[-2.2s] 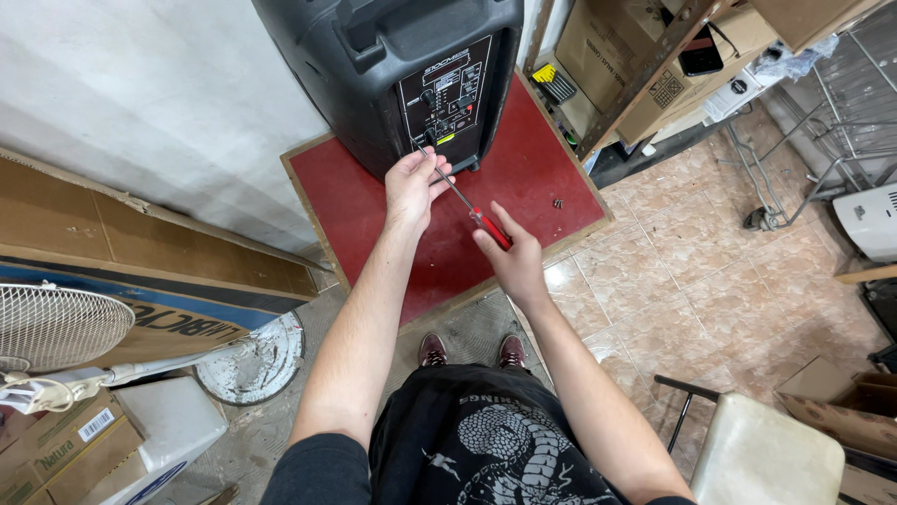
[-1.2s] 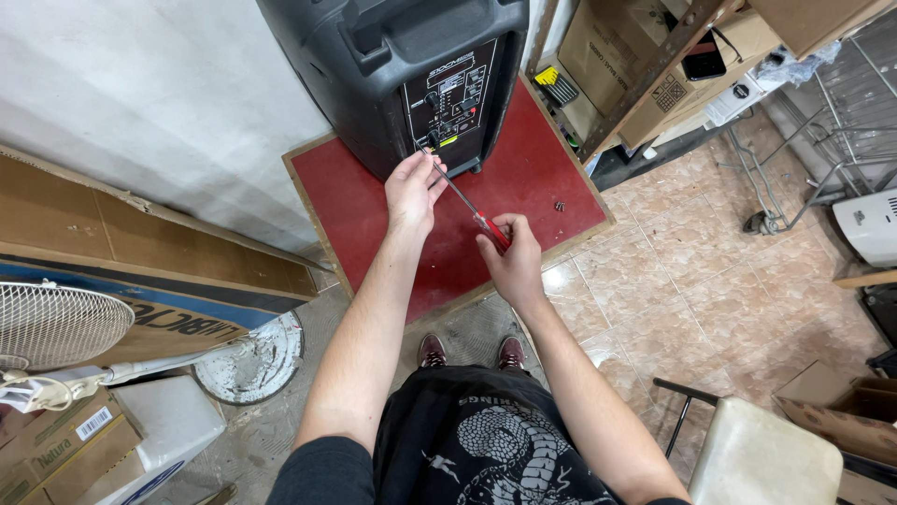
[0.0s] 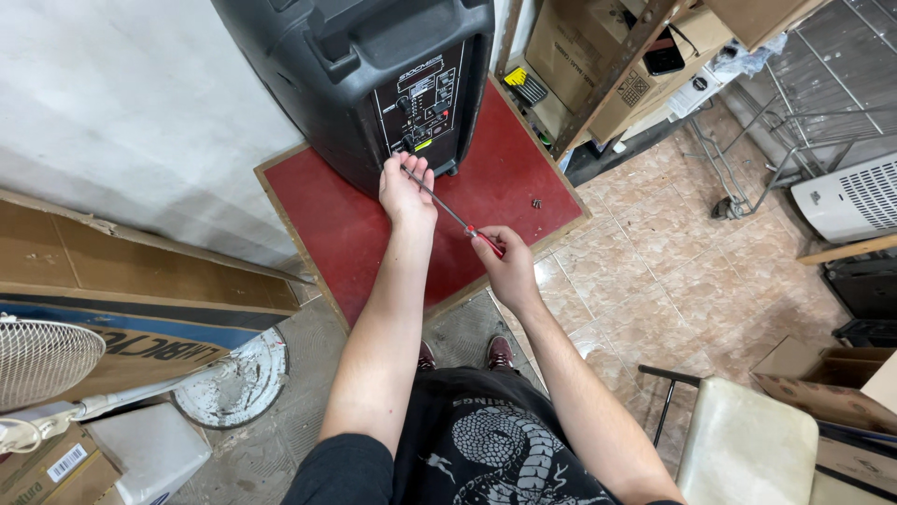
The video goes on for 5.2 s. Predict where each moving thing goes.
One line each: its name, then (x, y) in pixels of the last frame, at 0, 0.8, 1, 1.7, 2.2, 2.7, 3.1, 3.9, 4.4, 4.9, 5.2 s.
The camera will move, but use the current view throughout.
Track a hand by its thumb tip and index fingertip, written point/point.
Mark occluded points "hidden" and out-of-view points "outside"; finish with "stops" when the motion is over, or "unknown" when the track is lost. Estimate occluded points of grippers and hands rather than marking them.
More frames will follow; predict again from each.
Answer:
red-handled screwdriver: (465, 227) (536, 231) (557, 222) (584, 211) (585, 211) (567, 213) (513, 210) (497, 192) stops
left hand: (394, 151)/(403, 153) (474, 211)/(473, 204) (497, 212)/(498, 205) (532, 211)/(537, 205) (538, 206)/(542, 205) (514, 194)/(514, 191) (463, 170)/(457, 163) (460, 142)/(454, 136) stops
right hand: (469, 241)/(475, 233) (548, 242)/(544, 244) (569, 232)/(564, 236) (600, 216)/(596, 223) (601, 216)/(598, 223) (582, 217)/(577, 225) (528, 214)/(521, 221) (509, 198)/(497, 205) (513, 191)/(497, 203) (501, 202)/(507, 194) (515, 200)/(510, 208)

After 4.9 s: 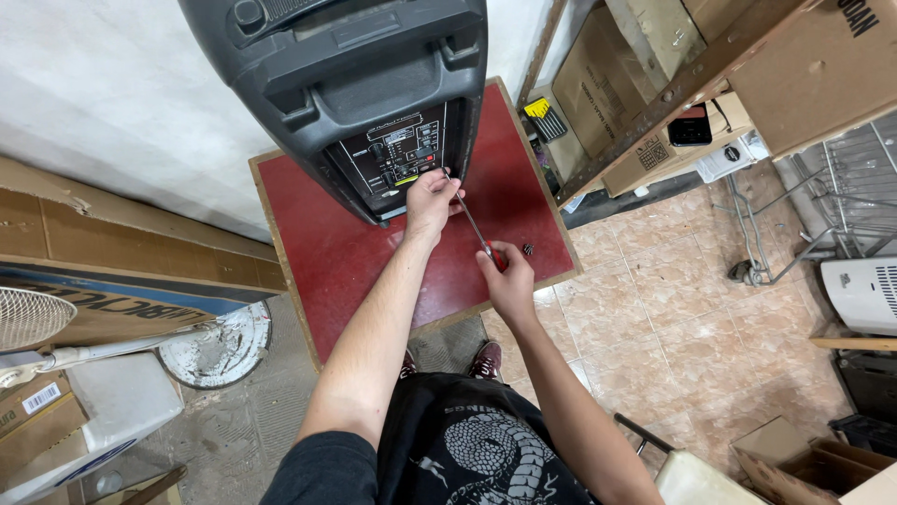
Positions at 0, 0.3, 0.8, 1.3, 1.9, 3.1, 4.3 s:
right hand: (478, 254)/(488, 245) (493, 255)/(489, 260) (498, 253)/(481, 262) (491, 253)/(483, 256) (488, 253)/(476, 261) (494, 255)/(480, 262) (499, 249)/(480, 256)

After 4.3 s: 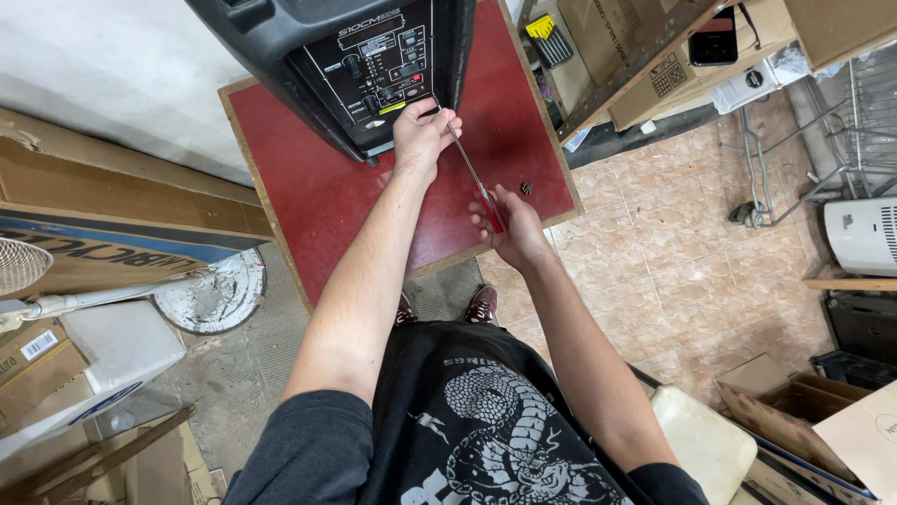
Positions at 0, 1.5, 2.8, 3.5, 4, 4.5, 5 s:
red-handled screwdriver: (479, 185) (474, 182) (549, 205) (563, 217) (514, 213) (430, 208) (421, 210)
left hand: (448, 108)/(436, 101) (435, 96)/(436, 98) (490, 188)/(490, 182) (517, 199)/(522, 193) (465, 184)/(463, 179) (351, 145)/(351, 138) (340, 95)/(335, 30)
right hand: (496, 186)/(475, 194) (475, 187)/(475, 187) (547, 213)/(550, 210) (563, 224)/(566, 224) (515, 219)/(516, 218) (438, 216)/(436, 213) (428, 214)/(424, 210)

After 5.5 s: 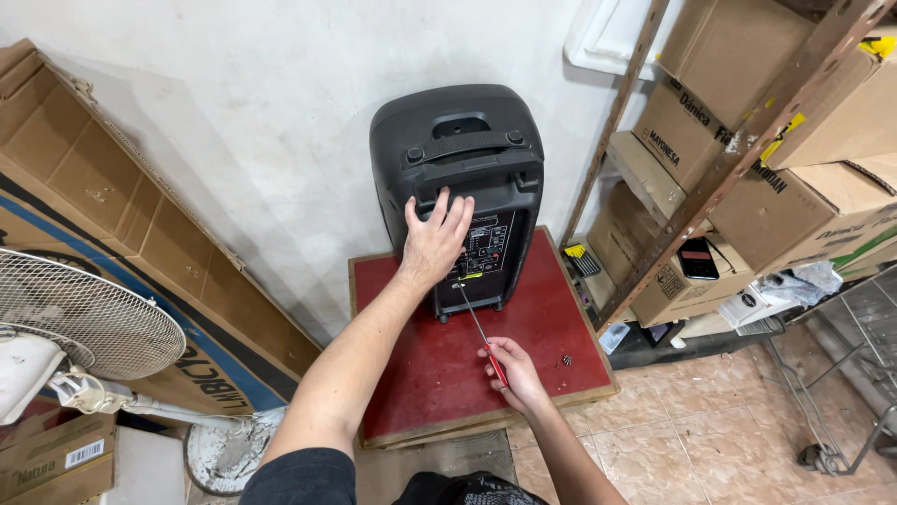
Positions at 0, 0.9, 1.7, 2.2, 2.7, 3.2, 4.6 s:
red-handled screwdriver: (485, 341) (471, 337) (471, 336) (470, 338) (466, 337) stops
left hand: (457, 249)/(471, 201) (466, 237)/(473, 199) (466, 229)/(475, 198) (470, 225)/(475, 197) (467, 217)/(474, 196) stops
right hand: (492, 345)/(485, 340) (475, 341)/(473, 339) (468, 341)/(474, 335) (467, 345)/(473, 335) (470, 335)/(461, 343) (473, 345)/(457, 342) (474, 338)/(458, 333)

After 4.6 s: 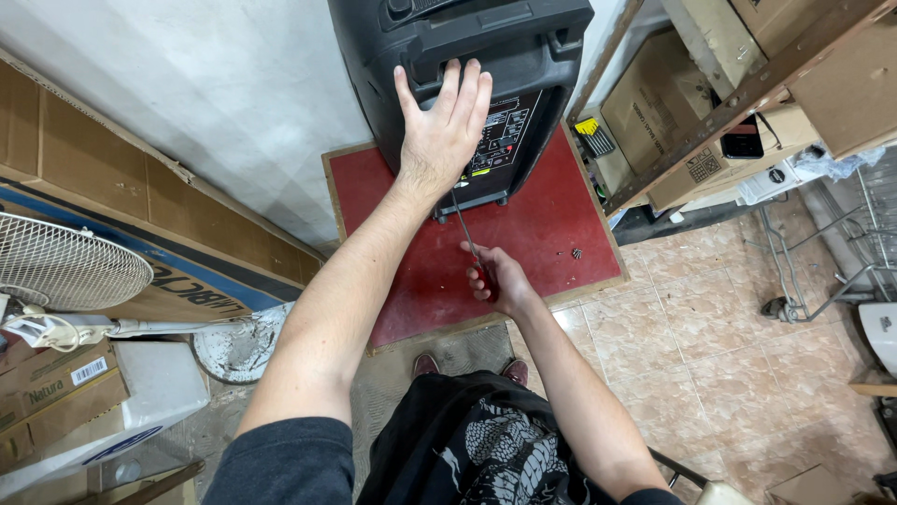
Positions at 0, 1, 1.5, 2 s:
right hand: (480, 251)/(461, 245) (480, 260)/(465, 266) (487, 267)/(472, 270) (487, 268)/(471, 272)

